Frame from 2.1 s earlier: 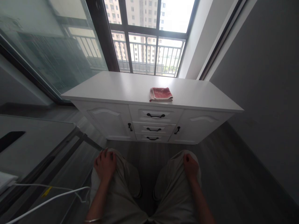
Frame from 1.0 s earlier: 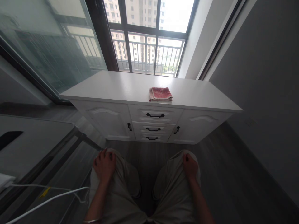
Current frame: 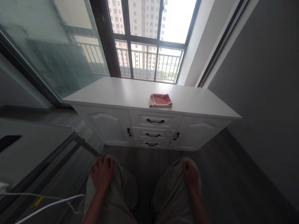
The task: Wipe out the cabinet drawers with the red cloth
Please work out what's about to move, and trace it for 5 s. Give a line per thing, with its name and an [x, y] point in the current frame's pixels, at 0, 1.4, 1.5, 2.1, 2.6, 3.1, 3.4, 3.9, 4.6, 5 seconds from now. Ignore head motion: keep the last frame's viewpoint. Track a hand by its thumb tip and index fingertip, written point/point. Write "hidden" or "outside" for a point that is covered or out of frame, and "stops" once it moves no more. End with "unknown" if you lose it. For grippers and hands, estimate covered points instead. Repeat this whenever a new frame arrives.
white drawer with black handle: [156, 121] [156, 121] [155, 120] [155, 121] [155, 126] [154, 141] [154, 148] stops
left hand: [110, 160]/[109, 160] [159, 125]/[157, 123] [162, 125]/[160, 123] [162, 123]/[159, 123] [161, 130]/[159, 132] [160, 147]/[160, 149] [160, 156]/[161, 157] [160, 156]/[161, 156] [155, 162]/[161, 160] [110, 179]/[114, 174]

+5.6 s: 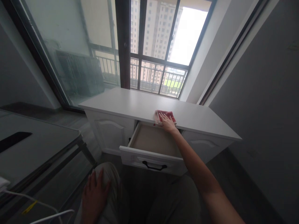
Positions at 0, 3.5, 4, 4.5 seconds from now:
red cloth: [165, 117] [157, 132] hidden hidden
right hand: [161, 124]/[159, 114] [159, 138]/[153, 134] unknown

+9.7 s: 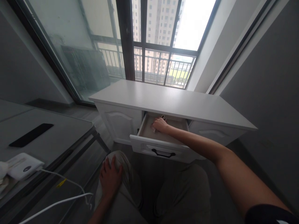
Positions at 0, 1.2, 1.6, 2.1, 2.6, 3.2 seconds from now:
red cloth: [158, 124] [182, 141] [187, 143] [181, 142] [148, 133] [147, 136]
right hand: [155, 127]/[156, 129] [180, 139]/[180, 138] [188, 147]/[189, 149] [184, 145]/[185, 147] [152, 137]/[148, 138] [154, 142]/[152, 144]

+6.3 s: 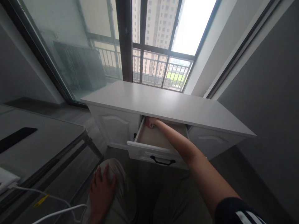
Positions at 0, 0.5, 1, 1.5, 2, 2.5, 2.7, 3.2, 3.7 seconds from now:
red cloth: hidden [172, 132] [226, 161] [213, 158] [218, 165] [219, 170] [215, 169] [211, 167] [214, 170]
white drawer with black handle: [163, 157] [163, 157] [163, 157] [163, 157] [163, 157] [162, 157] [162, 156] [162, 154] [163, 139]
left hand: [113, 175]/[107, 165] [113, 176]/[106, 166] [115, 175]/[108, 165] [113, 176]/[107, 167] [131, 176]/[131, 167] [170, 167]/[168, 164] [171, 165]/[168, 165] [168, 160]/[166, 164] [169, 144]/[166, 147]

